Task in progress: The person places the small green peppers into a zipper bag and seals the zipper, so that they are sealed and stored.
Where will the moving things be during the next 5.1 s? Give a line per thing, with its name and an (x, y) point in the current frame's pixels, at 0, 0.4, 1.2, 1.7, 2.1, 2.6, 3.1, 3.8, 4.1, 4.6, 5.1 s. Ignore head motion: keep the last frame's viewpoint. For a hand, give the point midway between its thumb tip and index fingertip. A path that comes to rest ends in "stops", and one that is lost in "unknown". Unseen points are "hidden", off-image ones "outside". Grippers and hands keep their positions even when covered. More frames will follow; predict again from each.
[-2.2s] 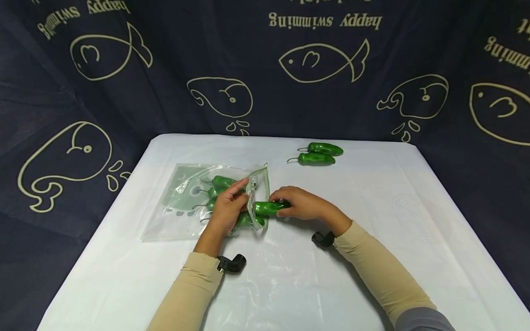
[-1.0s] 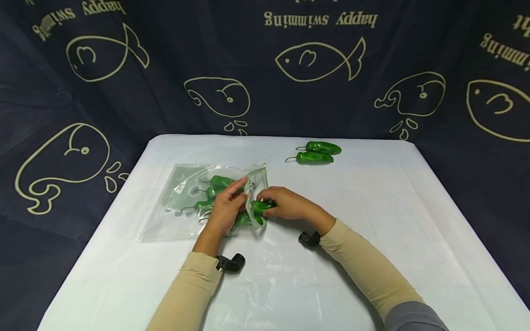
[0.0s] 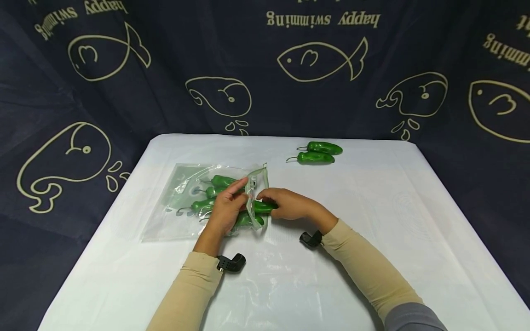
small green pepper: (257, 207) (256, 207) (255, 208) (254, 208) (252, 207) (251, 208) (249, 207) (245, 206) (244, 205) (238, 204) hidden

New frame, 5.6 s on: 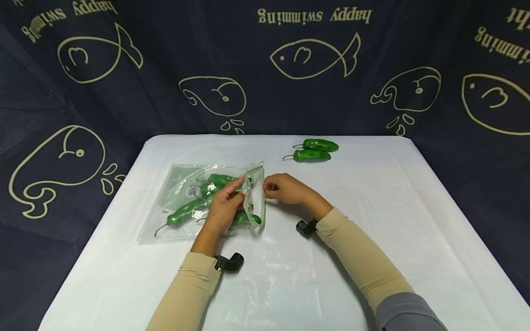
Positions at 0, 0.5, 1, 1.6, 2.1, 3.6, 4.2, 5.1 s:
small green pepper: (311, 155) (311, 155) (311, 155) (311, 155) (311, 157) (309, 160) (301, 166) (291, 190)
right hand: (265, 195) (288, 170) (314, 156) (320, 156) (319, 156) (318, 159) (311, 167) (304, 192)

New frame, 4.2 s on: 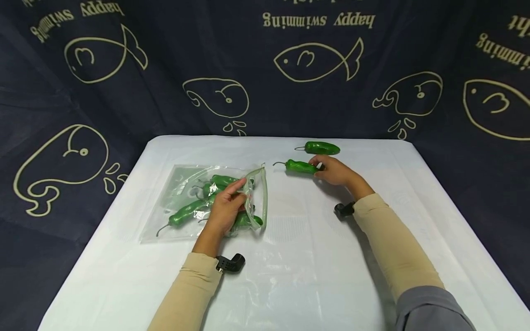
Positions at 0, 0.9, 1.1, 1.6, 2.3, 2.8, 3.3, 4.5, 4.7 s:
small green pepper: (303, 167) (293, 192) (290, 197) (281, 206) (273, 207) (270, 208) (266, 209) (260, 206) (259, 206)
right hand: (313, 169) (306, 193) (303, 198) (292, 205) (284, 207) (281, 209) (277, 210) (268, 207) (267, 207)

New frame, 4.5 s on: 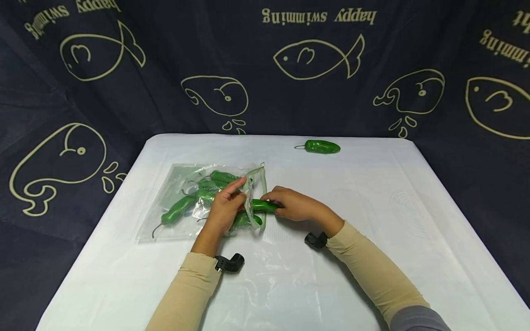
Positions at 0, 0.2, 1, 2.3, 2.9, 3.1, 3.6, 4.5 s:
small green pepper: (259, 205) (258, 205) (254, 204) (247, 207) (244, 207) (244, 208) (241, 208) (239, 208)
right hand: (268, 207) (267, 206) (265, 208) (260, 210) (260, 209) (259, 209) (257, 208) (273, 188)

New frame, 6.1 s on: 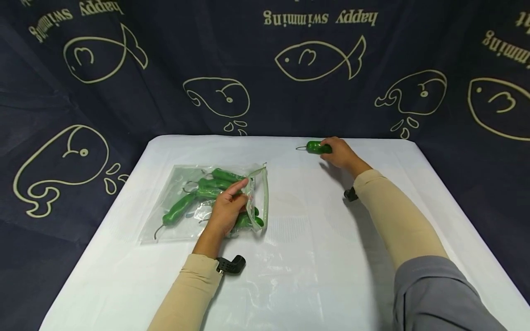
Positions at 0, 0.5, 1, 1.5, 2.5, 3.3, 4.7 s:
small green pepper: (323, 148) (322, 149) (321, 151) (318, 152) (314, 154) (306, 165) (287, 197)
right hand: (323, 150) (323, 150) (323, 151) (321, 151) (318, 154) (311, 166) (292, 199)

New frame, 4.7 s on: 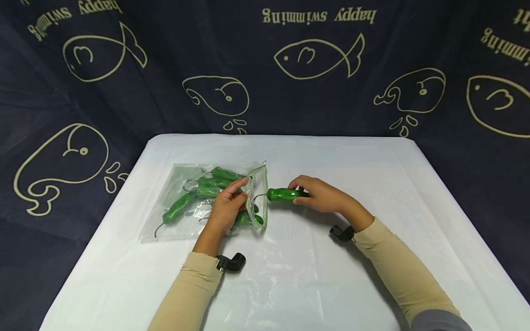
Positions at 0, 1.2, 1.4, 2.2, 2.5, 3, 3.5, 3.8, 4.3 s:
small green pepper: (286, 195) (275, 207) (272, 207) (268, 208) (267, 208) (264, 207) (263, 207) (262, 206) (259, 206)
right hand: (291, 197) (279, 210) (277, 210) (271, 211) (270, 210) (268, 209) (269, 210) (268, 209) (265, 208)

